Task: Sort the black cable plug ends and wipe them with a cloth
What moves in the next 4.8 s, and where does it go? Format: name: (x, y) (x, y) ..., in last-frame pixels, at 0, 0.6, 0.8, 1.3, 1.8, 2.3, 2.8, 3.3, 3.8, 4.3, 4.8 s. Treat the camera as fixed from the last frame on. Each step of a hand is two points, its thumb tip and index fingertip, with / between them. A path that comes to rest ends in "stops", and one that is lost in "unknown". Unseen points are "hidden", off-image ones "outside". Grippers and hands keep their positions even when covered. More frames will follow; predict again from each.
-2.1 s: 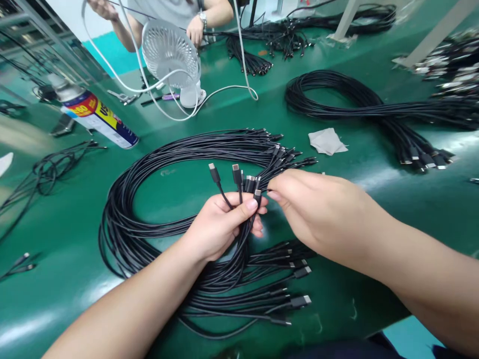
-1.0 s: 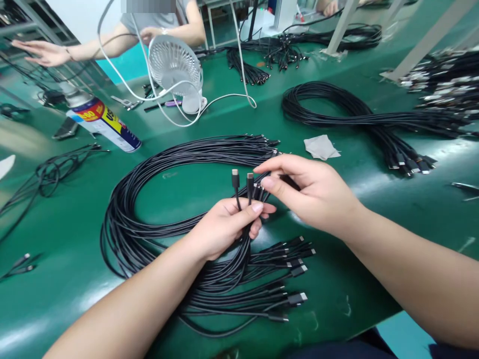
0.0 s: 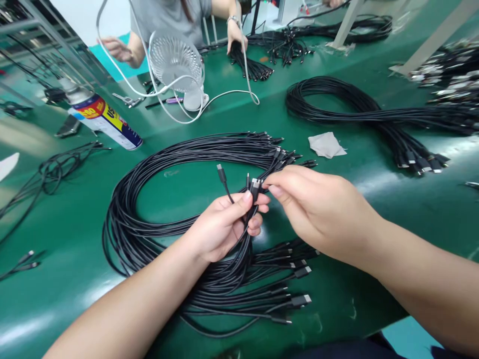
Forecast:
slim black hand tool: hidden hidden hidden (328, 195) (329, 193) (298, 188) (298, 178) (300, 187) stops
left hand: (261, 194)/(270, 201) (266, 196)/(268, 209) (265, 195)/(268, 208) (266, 195)/(269, 205) (264, 195)/(270, 204) (259, 193)/(271, 204) (267, 199)/(275, 212) (274, 200)/(278, 212) (274, 200)/(279, 213) (272, 200)/(275, 214) (269, 201)/(270, 217)
right hand: (278, 188)/(267, 192) (277, 195)/(263, 189) (277, 194)/(264, 190) (280, 193)/(263, 186) (281, 192)/(262, 183) (271, 188)/(259, 187) (274, 177)/(280, 190) (271, 191)/(270, 202) (278, 190)/(273, 201) (270, 192)/(266, 201) (271, 191)/(266, 198)

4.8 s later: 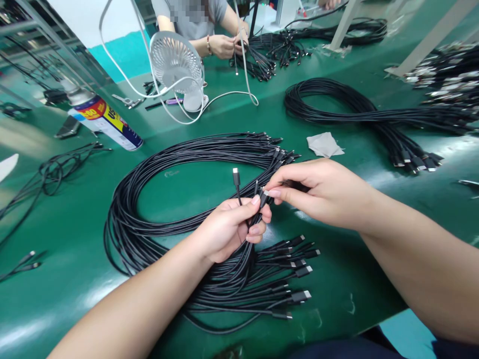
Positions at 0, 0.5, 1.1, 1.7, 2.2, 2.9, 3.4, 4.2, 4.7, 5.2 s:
slim black hand tool: (298, 186) (296, 187) (297, 187) (289, 176) hidden hidden hidden hidden (288, 187) (280, 202)
left hand: (269, 199)/(270, 215) (267, 198)/(269, 215) (269, 199)/(273, 214) (266, 199)/(255, 204) (266, 200)/(252, 202) (265, 199)/(251, 203) (265, 199)/(249, 203) (266, 197)/(251, 202) (267, 197)/(253, 203) (260, 190)/(265, 200)
right hand: (270, 190)/(266, 197) (273, 187)/(264, 197) (267, 187)/(276, 198) (278, 180)/(276, 183) (274, 196)/(263, 198) (275, 197)/(262, 194) (276, 195)/(258, 183) (276, 190)/(259, 186) (267, 193)/(262, 194) (261, 209)/(271, 216)

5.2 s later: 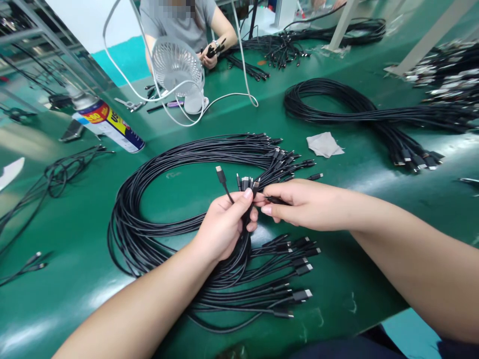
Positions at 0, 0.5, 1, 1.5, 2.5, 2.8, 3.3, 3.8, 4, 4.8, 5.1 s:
slim black hand tool: (280, 201) (290, 196) (280, 203) (289, 199) (307, 191) (308, 189) (316, 187) (295, 188) (283, 188) (339, 163) (334, 160)
right hand: (262, 209)/(272, 216) (267, 208)/(284, 212) (264, 206)/(268, 216) (274, 200)/(270, 210) (271, 199)/(266, 197) (272, 198)/(267, 194) (272, 200)/(266, 191) (273, 192)/(272, 192) (255, 194)/(259, 196) (305, 155)/(307, 165) (301, 144)/(300, 141)

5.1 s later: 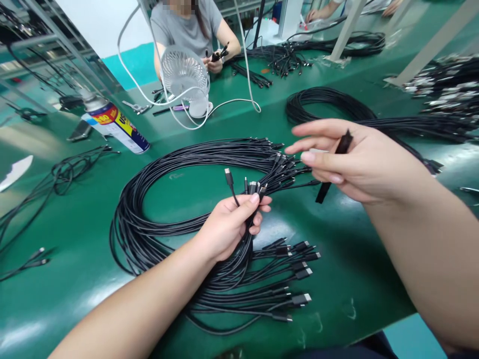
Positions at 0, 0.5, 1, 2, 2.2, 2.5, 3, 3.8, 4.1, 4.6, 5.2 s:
bunch of black USB cables: (249, 225) (254, 232) (263, 236) (253, 221) (247, 223) (245, 227) (245, 230) stops
left hand: (265, 197)/(271, 203) (277, 215)/(286, 215) (279, 204)/(298, 222) (262, 196)/(269, 216) (264, 198)/(269, 206) (268, 200)/(269, 213) (265, 201)/(263, 220) (263, 200)/(266, 213) (265, 200)/(269, 209) stops
right hand: (302, 150)/(302, 147) (275, 184)/(267, 159) (258, 190)/(276, 197) (283, 191)/(262, 188) (281, 191)/(264, 190) (277, 199)/(257, 195) (271, 197)/(260, 188) (276, 197)/(261, 183) (278, 198)/(262, 182) (275, 198)/(263, 186) (279, 199)/(264, 181)

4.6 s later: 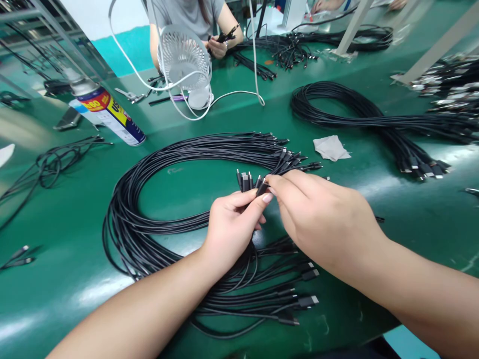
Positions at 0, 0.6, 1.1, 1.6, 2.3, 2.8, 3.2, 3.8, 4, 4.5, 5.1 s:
bunch of black USB cables: (251, 228) (251, 232) (251, 231) (251, 231) (251, 233) (249, 229) (255, 217) (256, 231) (259, 230) (261, 229) (263, 228)
slim black hand tool: (331, 202) (352, 212) (356, 208) (351, 208) (352, 201) (352, 199) (377, 204) stops
small light grey cloth: (331, 149) (331, 149) (331, 149) (331, 149) (331, 149) (331, 149) (327, 146) (256, 199) (262, 192) (263, 186) (267, 182)
left hand: (273, 196)/(277, 203) (274, 198)/(277, 206) (275, 198)/(276, 203) (275, 198)/(276, 204) (276, 197)/(267, 218) (269, 193)/(270, 204) (266, 187)/(266, 205) (274, 195)/(276, 212) (279, 199)/(280, 222) (280, 195)/(275, 224) (281, 197)/(279, 225)
right hand: (283, 195)/(270, 181) (288, 196)/(272, 176) (287, 197)/(272, 182) (290, 194)/(273, 181) (283, 170)/(285, 180) (318, 201)/(318, 200) (323, 151)/(327, 150) (269, 191)/(255, 194) (262, 202)/(265, 200) (262, 187)/(267, 199) (275, 171)/(279, 189)

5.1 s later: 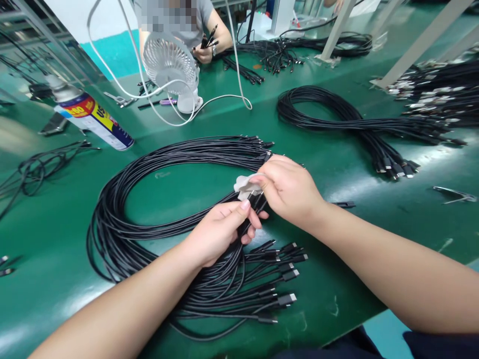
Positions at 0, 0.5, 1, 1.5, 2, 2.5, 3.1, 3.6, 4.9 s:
bunch of black USB cables: (242, 230) (242, 236) (243, 231) (242, 231) (243, 235) (243, 237) (245, 238) (247, 232) (253, 243)
small light grey cloth: (247, 186) (250, 210) (245, 204) (244, 205) (244, 209) (247, 212) (249, 215) (271, 168) (254, 202)
left hand: (259, 200)/(259, 227) (263, 209)/(260, 225) (260, 201)/(258, 224) (256, 202)/(259, 215) (258, 206)/(254, 223) (259, 209)/(255, 226) (261, 212)/(256, 229) (260, 203)/(254, 227) (270, 215)/(257, 220)
right hand: (254, 176)/(260, 193) (247, 199)/(249, 199) (248, 187)/(255, 202) (257, 200)/(260, 211) (252, 203)/(262, 213) (254, 205)/(265, 215) (252, 202)/(265, 212) (273, 149)/(275, 166) (254, 200)/(263, 201)

